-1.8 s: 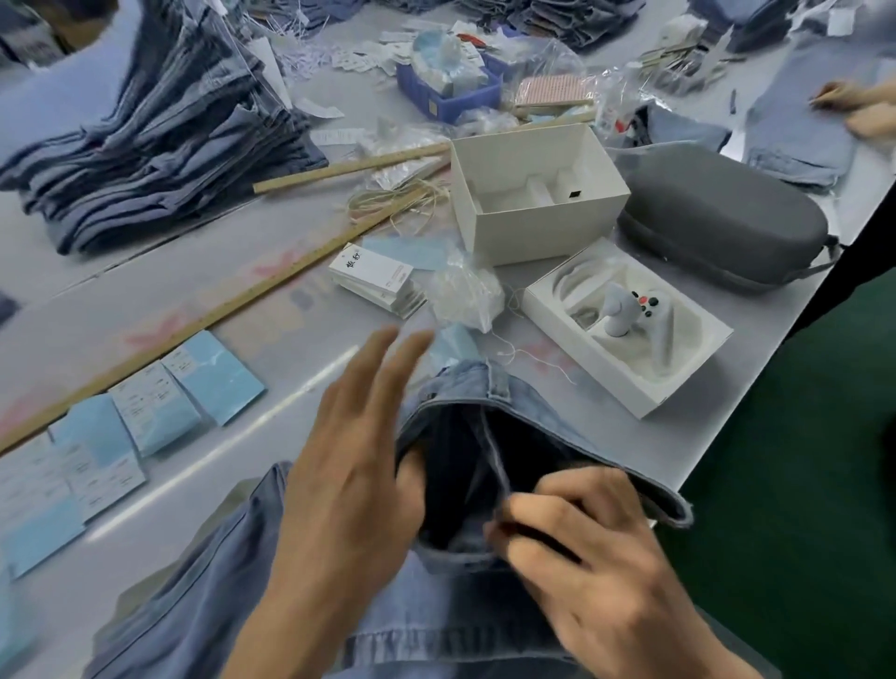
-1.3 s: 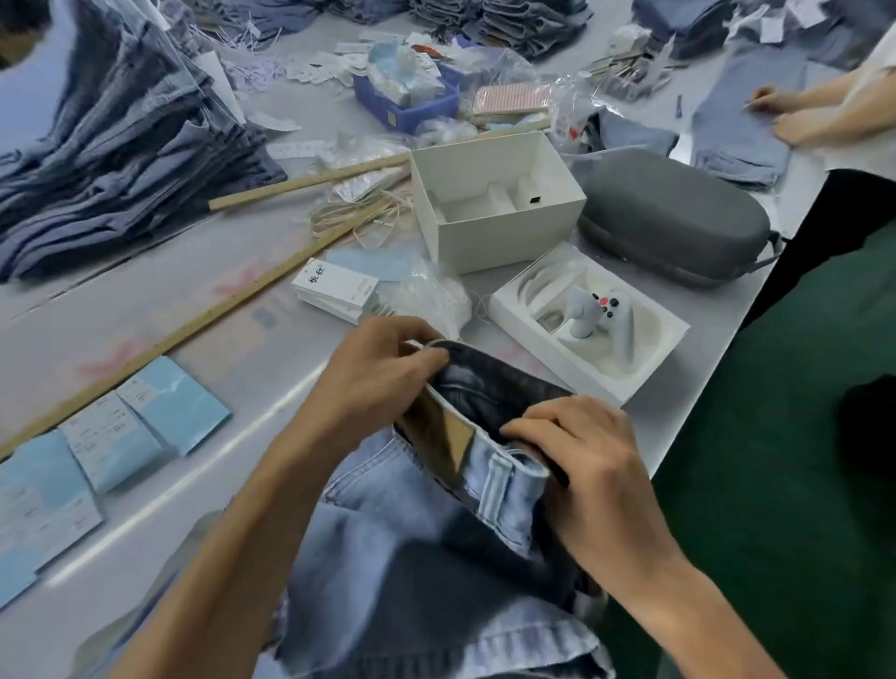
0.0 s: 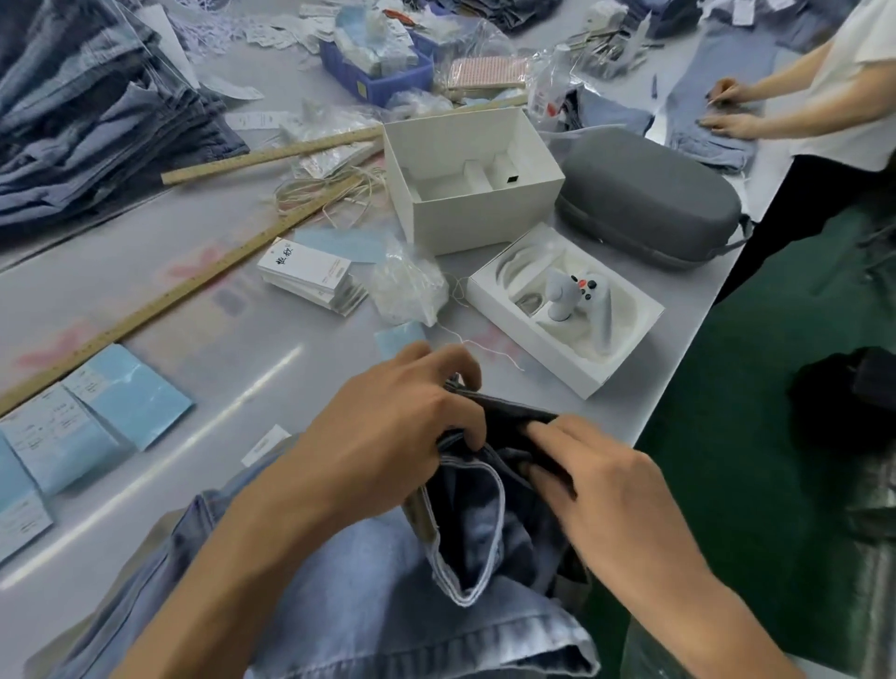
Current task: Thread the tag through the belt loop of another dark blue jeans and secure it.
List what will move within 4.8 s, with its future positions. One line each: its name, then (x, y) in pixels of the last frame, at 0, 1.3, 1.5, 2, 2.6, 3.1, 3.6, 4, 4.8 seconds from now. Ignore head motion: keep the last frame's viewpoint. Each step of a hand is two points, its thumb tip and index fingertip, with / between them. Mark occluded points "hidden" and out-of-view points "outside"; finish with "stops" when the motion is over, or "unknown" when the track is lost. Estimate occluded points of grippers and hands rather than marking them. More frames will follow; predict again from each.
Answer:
light blue jeans with brown patch: (406, 560) (416, 549) (397, 513) (328, 562) (431, 493) stops
left hand: (431, 428)/(481, 444) (441, 375)/(461, 335) (305, 381)/(328, 402) (190, 546)/(187, 487) (59, 492)/(69, 479) outside outside outside outside
right hand: (527, 470)/(515, 440) (547, 408)/(539, 389) (631, 367)/(621, 345) (424, 501)/(405, 439) outside outside outside outside outside

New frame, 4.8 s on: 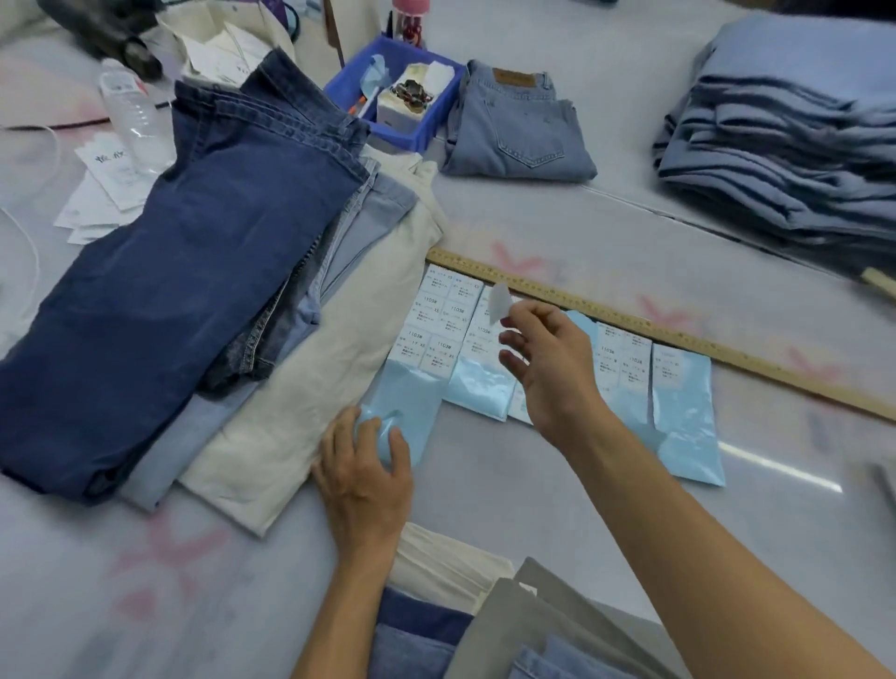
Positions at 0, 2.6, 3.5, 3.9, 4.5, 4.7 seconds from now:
small white sticker label: (500, 301) outside outside outside outside outside
left hand: (389, 433)/(377, 428) outside outside outside outside outside
right hand: (513, 307)/(510, 310) outside outside outside outside outside

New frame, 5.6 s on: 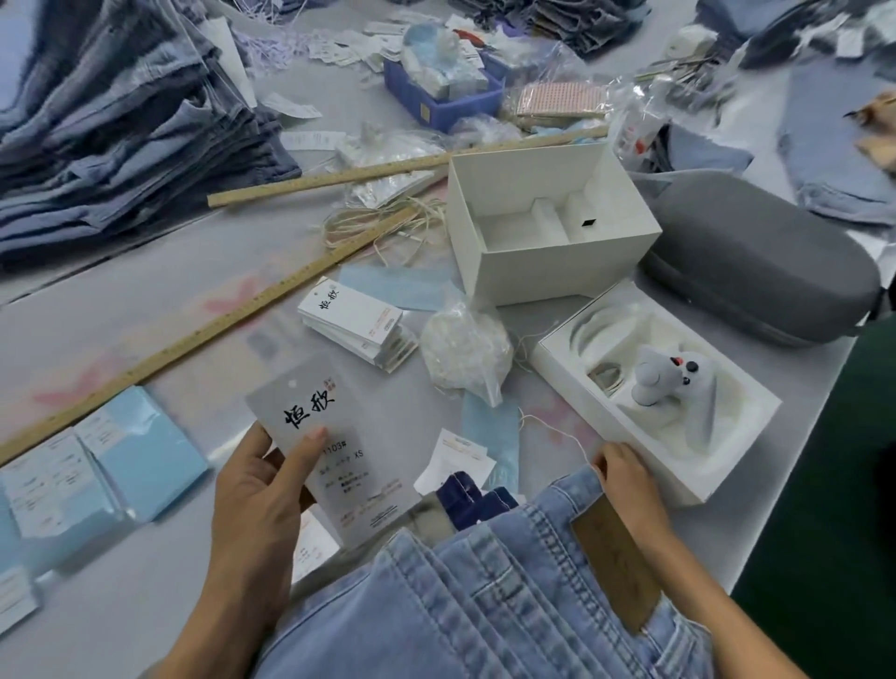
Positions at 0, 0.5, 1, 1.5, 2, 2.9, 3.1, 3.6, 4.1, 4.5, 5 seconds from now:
small white sticker label: (340, 466) (291, 502) outside outside outside outside outside outside outside outside hidden
white hang tag with black characters: (333, 451) (281, 483) (159, 661) outside outside outside outside outside outside outside outside
white tag string: (557, 430) (489, 505) outside outside hidden outside outside outside outside outside outside
left hand: (315, 434)/(313, 405) (254, 418)/(182, 411) (98, 561)/(24, 539) outside outside outside outside outside outside outside outside
right hand: (597, 469)/(600, 476) (608, 443)/(597, 430) outside outside outside outside outside outside outside outside outside

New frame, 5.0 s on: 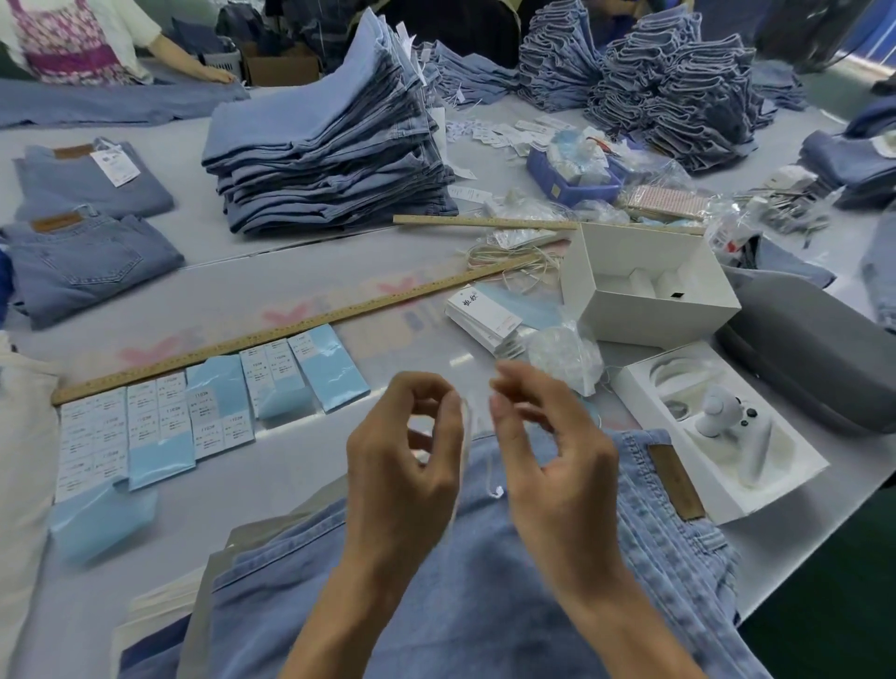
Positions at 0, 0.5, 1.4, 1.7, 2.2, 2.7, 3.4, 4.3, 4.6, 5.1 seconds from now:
light blue jeans with brown patch: (469, 581) (469, 581) (524, 555) (506, 551) (518, 547) (526, 549) (554, 547) stops
white hang tag with black characters: (459, 469) (622, 519) outside outside hidden hidden (773, 583) (781, 577) (775, 580) (769, 584)
white tag string: (490, 469) (653, 458) outside (772, 558) (706, 521) (707, 521) (688, 459) (781, 514) (771, 517) (763, 512)
left hand: (458, 393)/(462, 400) (609, 318)/(606, 325) (697, 486)/(705, 486) (729, 549)/(691, 537) (695, 492)/(717, 501) (717, 511)/(717, 517) (646, 385)/(648, 399) (753, 513)/(772, 501) (765, 512)/(768, 481) (759, 509)/(762, 479)
right hand: (497, 400)/(497, 368) (606, 364)/(628, 301) outside (746, 528)/(734, 537) (716, 529)/(707, 527) (716, 532)/(707, 524) (785, 540)/(778, 512) (817, 521)/(810, 506) (783, 517)/(782, 505) (770, 513)/(763, 500)

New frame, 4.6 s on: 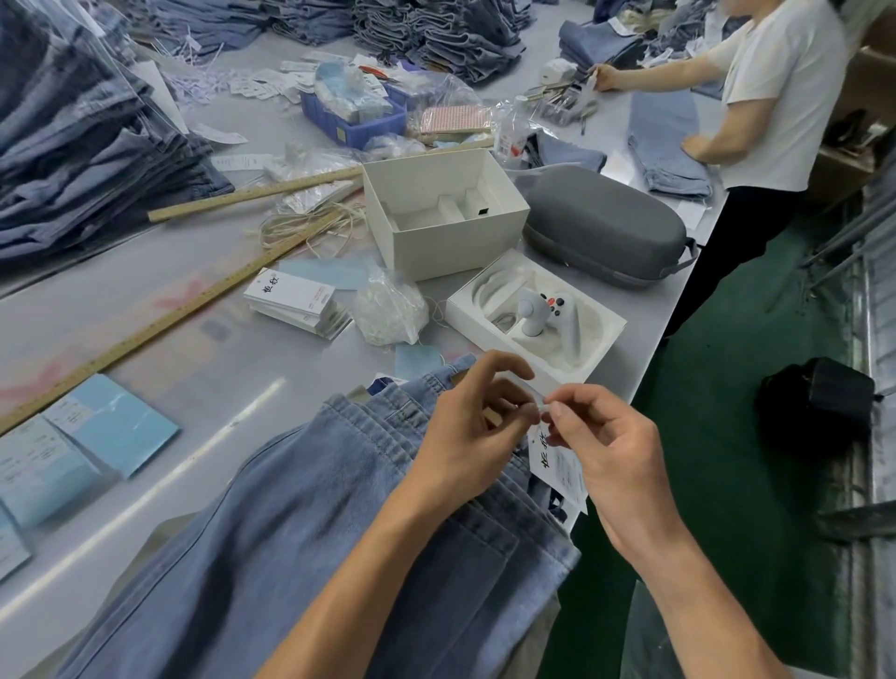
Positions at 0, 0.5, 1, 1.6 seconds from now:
right hand: (552, 406)/(547, 396) (545, 405)/(537, 396) (543, 407)/(535, 399) (543, 411)/(533, 407)

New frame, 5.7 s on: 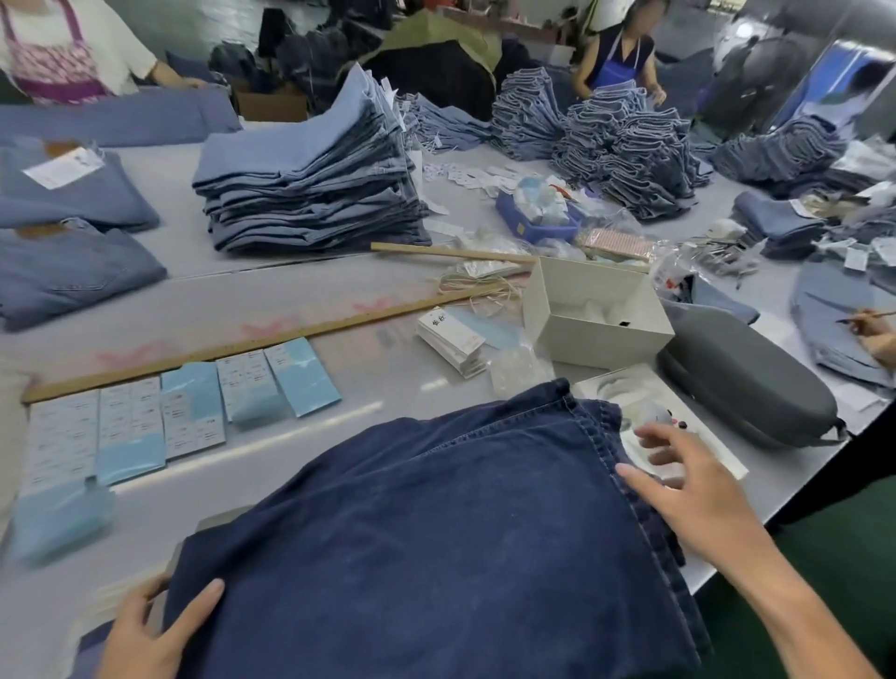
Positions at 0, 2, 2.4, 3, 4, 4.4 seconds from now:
dark blue jeans: (441, 553) hidden (435, 533) (405, 550) (492, 511) (476, 506)

